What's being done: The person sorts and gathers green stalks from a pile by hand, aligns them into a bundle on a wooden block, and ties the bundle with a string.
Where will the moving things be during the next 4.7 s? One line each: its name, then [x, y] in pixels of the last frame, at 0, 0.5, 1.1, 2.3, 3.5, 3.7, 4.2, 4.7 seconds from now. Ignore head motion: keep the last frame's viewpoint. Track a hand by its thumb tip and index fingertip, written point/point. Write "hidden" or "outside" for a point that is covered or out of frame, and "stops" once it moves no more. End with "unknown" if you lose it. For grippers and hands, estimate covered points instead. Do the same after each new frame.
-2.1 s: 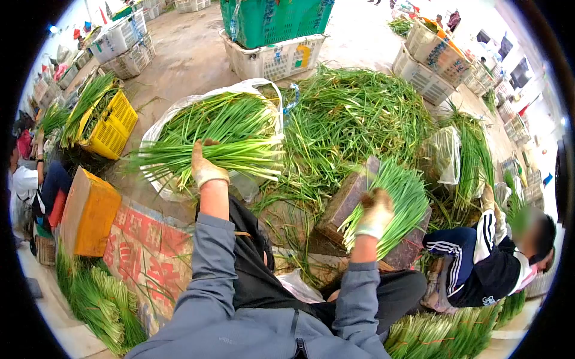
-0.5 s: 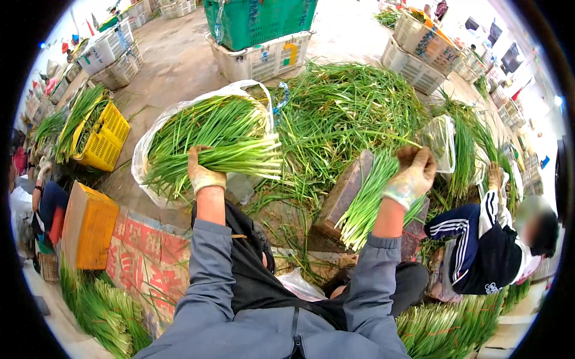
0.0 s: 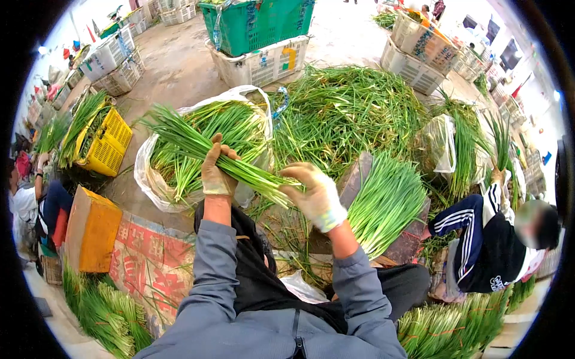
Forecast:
handful of green stalks: [222, 159] [225, 154] [240, 163] [238, 160] [409, 205] hidden hidden hidden
large bundle of green stalks: [385, 204] [385, 204] [385, 204] [385, 204] [385, 204] [399, 205] [398, 210] [403, 207]
left hand: [215, 145]/[219, 136] [228, 145]/[233, 136] [245, 150]/[252, 143] [234, 158]/[250, 138] [355, 211]/[347, 202] [369, 208]/[354, 207] [377, 214]/[356, 205] [394, 235]/[369, 205]
right hand: [282, 189]/[285, 173] [305, 172]/[305, 164] [279, 185]/[279, 182] [276, 219]/[277, 203] [381, 229]/[392, 229] [375, 229]/[386, 231] [388, 252]/[390, 255] [387, 237]/[397, 228]

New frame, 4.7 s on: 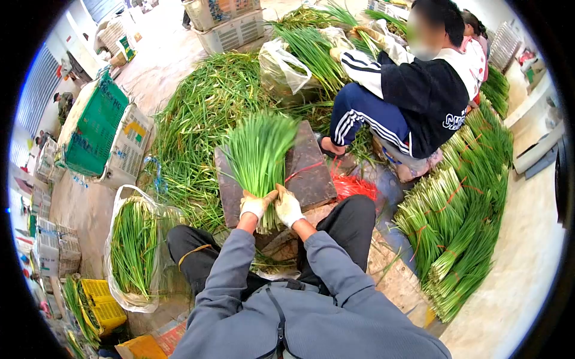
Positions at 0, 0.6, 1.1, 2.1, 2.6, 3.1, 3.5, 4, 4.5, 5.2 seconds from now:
right hand: [275, 199]/[278, 183] [300, 178]/[311, 168] [281, 169]/[283, 166] [284, 142]/[285, 139] [281, 138]/[281, 134] [285, 140]/[285, 136] [301, 111]/[302, 107] [288, 150]/[289, 149] [286, 132]/[287, 129] [285, 115]/[282, 115]

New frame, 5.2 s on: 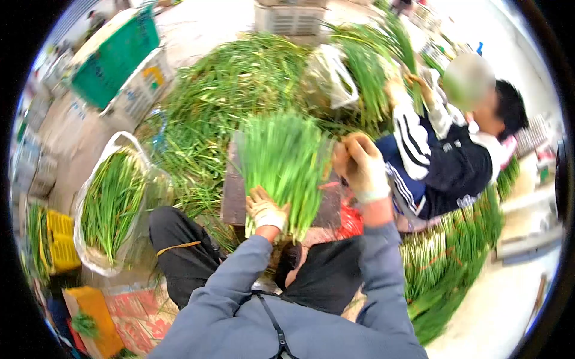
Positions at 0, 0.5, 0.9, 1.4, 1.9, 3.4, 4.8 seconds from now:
single green stalk: hidden hidden hidden hidden hidden [326, 184] [285, 288]
right hand: [348, 147]/[344, 144] [244, 96]/[247, 71] [312, 185]/[313, 182] [305, 212]/[309, 210] [302, 208]/[310, 209] [303, 213]/[306, 210] [255, 236]/[256, 233]

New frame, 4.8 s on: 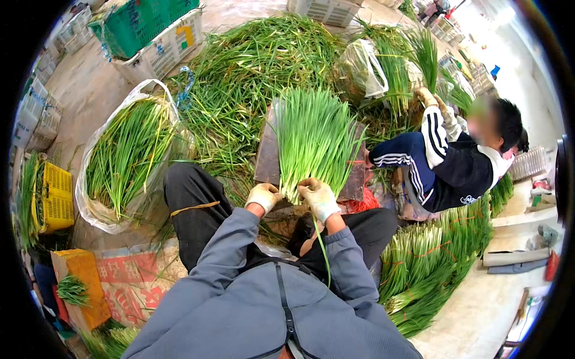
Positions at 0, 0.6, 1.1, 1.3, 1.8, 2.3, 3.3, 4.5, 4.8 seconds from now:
large bundle of green stalks: [312, 145] [312, 145] [312, 145] [312, 145] [312, 145] [312, 145] [317, 137] [327, 141] [338, 154]
red string: [356, 162] [356, 162] [356, 162] [356, 162] [356, 162] [356, 162] [356, 162] [348, 183] [338, 170]
single green stalk: [323, 247] [315, 244] [313, 243] [315, 246] [350, 258] hidden hidden hidden hidden
left hand: [281, 195]/[275, 192] [289, 190]/[289, 188] [291, 192]/[295, 191] [293, 180]/[294, 181] [293, 170]/[291, 170] [296, 171]/[284, 170] [331, 172]/[293, 151] [325, 179]/[301, 150] [320, 188]/[308, 155]
right hand: [301, 192]/[300, 191] [290, 192]/[294, 189] [294, 193]/[295, 186] [297, 193]/[298, 188] [330, 206]/[331, 202] [302, 65]/[316, 48] [324, 176]/[328, 163] [350, 190]/[350, 189] [330, 186]/[332, 183]

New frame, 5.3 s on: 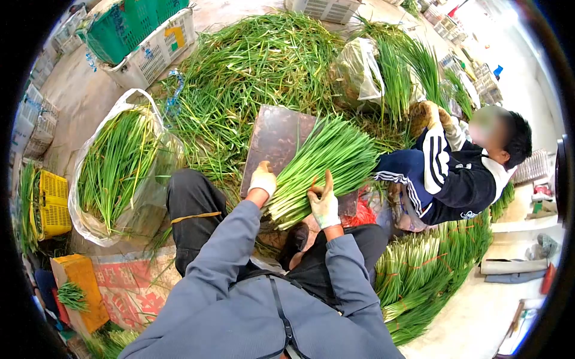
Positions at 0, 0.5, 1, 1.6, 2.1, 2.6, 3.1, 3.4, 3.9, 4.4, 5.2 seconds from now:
large bundle of green stalks: [321, 171] [321, 171] [321, 171] [321, 171] [334, 171] [332, 168] [327, 169] [316, 168] [307, 170] [306, 164] [291, 155]
red string: [314, 182] [309, 182] [302, 183] [307, 183] [301, 179] [300, 177] [291, 178] hidden hidden hidden [269, 177]
left hand: [274, 172]/[268, 161] [288, 180]/[288, 178] [289, 175]/[286, 173] [292, 168]/[288, 166] [293, 175]/[289, 173] [293, 179]/[292, 175] [291, 170]/[290, 171] [294, 172]/[292, 172] [285, 185]/[276, 160] [272, 189]/[267, 163] [275, 195]/[283, 191]
right hand: [312, 193]/[330, 171] [312, 194]/[314, 188] [310, 195]/[312, 191] [309, 192]/[311, 191] [300, 182]/[303, 184] [296, 178]/[301, 181] [295, 179]/[300, 178] [293, 173]/[296, 168] [290, 176]/[289, 178] [292, 169]/[290, 176] [293, 182]/[282, 182]

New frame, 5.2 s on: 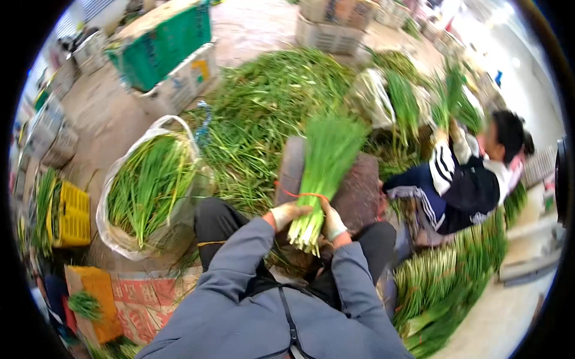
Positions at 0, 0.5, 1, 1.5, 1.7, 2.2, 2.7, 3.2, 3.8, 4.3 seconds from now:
large bundle of green stalks: [322, 178] [356, 132] [366, 174] [355, 167] [355, 191] [354, 138] [334, 180] [336, 178] [335, 175] [331, 181]
red string: [307, 195] [325, 181] [304, 209] [311, 202] [313, 198] [320, 191] [322, 190] [317, 193] [318, 193] [325, 193]
left hand: [311, 211]/[317, 209] [330, 208]/[324, 167] [326, 216]/[323, 169] [325, 211]/[326, 175] [325, 216]/[327, 183] [320, 213]/[318, 187] [316, 196]/[290, 180] [313, 217]/[299, 190] [313, 217]/[298, 187] [306, 189]/[293, 184]
right hand: [324, 201]/[313, 202] [331, 194]/[343, 172] [320, 195]/[326, 174] [318, 190]/[323, 173] [321, 194]/[325, 178] [325, 195]/[323, 185] [323, 214]/[319, 211] [334, 197]/[338, 193] [331, 187]/[333, 184] [331, 225]/[334, 219]

